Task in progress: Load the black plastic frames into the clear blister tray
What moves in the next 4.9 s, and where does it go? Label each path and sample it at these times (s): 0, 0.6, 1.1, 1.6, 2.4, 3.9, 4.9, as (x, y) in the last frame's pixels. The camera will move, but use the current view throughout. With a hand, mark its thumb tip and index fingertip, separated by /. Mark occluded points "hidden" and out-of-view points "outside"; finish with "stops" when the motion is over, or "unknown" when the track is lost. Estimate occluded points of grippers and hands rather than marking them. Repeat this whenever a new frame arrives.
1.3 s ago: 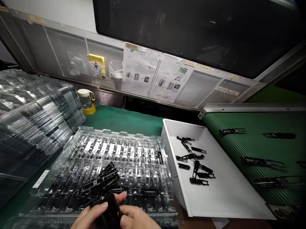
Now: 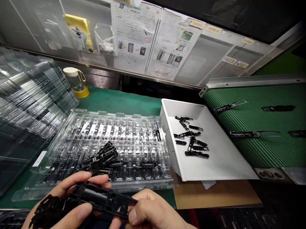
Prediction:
bunch of black plastic frames: hidden hidden (92, 189) (59, 194) (80, 191) (93, 191) (104, 196)
black plastic frame: (103, 199) (106, 199) (116, 170) (116, 175) (110, 188) (119, 186) hidden
right hand: (134, 220)/outside (137, 218)/outside (115, 214)/(109, 203) (133, 182)/(129, 193) (136, 205)/(117, 219) (140, 204)/(128, 211) (137, 190)/(133, 190)

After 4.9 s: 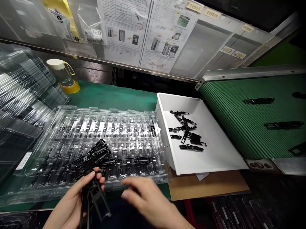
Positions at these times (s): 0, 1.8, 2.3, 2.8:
bunch of black plastic frames: (93, 197) (45, 202) (58, 207) (65, 210)
black plastic frame: hidden (93, 201) (98, 200) (87, 193)
left hand: (98, 177)/(99, 168) (73, 204)/(62, 172) unknown
right hand: (128, 190)/(123, 190) (120, 220)/outside (126, 218)/outside (104, 213)/(100, 224)

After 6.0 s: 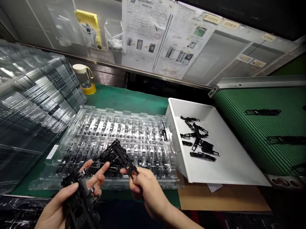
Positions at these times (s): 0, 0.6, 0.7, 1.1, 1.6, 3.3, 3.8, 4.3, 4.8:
bunch of black plastic frames: (80, 200) (69, 197) (70, 197) (82, 190) (80, 188) hidden hidden (90, 181) (106, 163)
black plastic frame: (124, 158) (96, 165) (96, 166) (106, 166) hidden hidden hidden hidden hidden
black plastic frame: hidden (114, 155) (114, 155) (121, 157) (115, 176) (126, 175) (124, 171) (119, 166) (137, 157)
left hand: (86, 185)/(88, 164) (71, 174)/(79, 165) (67, 172)/(80, 164) (88, 171)/(87, 155) (87, 170)/(95, 153) unknown
right hand: (134, 181)/(120, 176) (102, 173)/(103, 159) (99, 172)/(103, 160) (125, 170)/(127, 168) (132, 182)/(126, 188) (148, 194)/(132, 191) (142, 190)/(129, 186) (138, 184)/(125, 178) (137, 162)/(134, 154)

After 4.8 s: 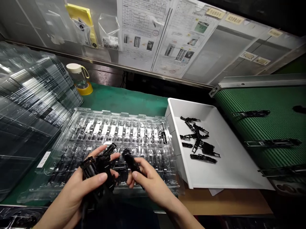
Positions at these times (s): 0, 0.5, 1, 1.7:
bunch of black plastic frames: (97, 178) (105, 195) (107, 210) (120, 203)
black plastic frame: (133, 167) (137, 194) (136, 207) (139, 207)
left hand: (108, 165)/(104, 146) (117, 192)/(113, 165) (121, 215)/(110, 174) (124, 213)/(117, 170)
right hand: (133, 174)/(129, 163) (121, 200)/(116, 189) (119, 221)/(109, 206) (115, 227)/(113, 203)

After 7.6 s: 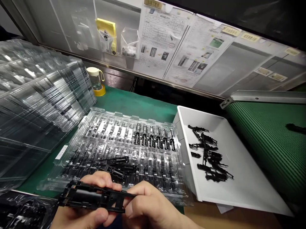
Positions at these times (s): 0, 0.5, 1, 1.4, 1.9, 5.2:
bunch of black plastic frames: (96, 197) (98, 199) (97, 195) (65, 190) (91, 197) (69, 172)
black plastic frame: (114, 172) (114, 172) (114, 172) (111, 169) (113, 201) hidden
black plastic frame: hidden hidden hidden hidden (115, 168) (121, 165)
right hand: (130, 213)/(133, 220) (135, 215)/(141, 217) (123, 202)/(119, 211) (118, 174)/(120, 169) (130, 196)/(120, 183) (135, 161)/(130, 154)

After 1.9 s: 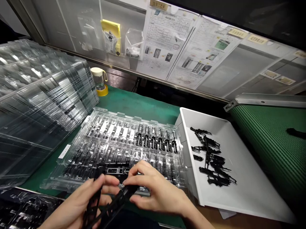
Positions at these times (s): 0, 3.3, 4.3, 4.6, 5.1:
bunch of black plastic frames: (94, 198) (72, 173) (80, 177) (77, 181) (78, 183)
black plastic frame: (117, 170) (124, 167) (118, 181) (117, 185) (115, 188)
left hand: (108, 176)/(114, 178) (91, 169)/(87, 163) (103, 170)/(97, 157) (103, 174)/(95, 165) unknown
right hand: (133, 199)/(123, 186) (137, 163)/(133, 156) (135, 192)/(129, 200) (139, 207)/(122, 210) (139, 209)/(123, 214)

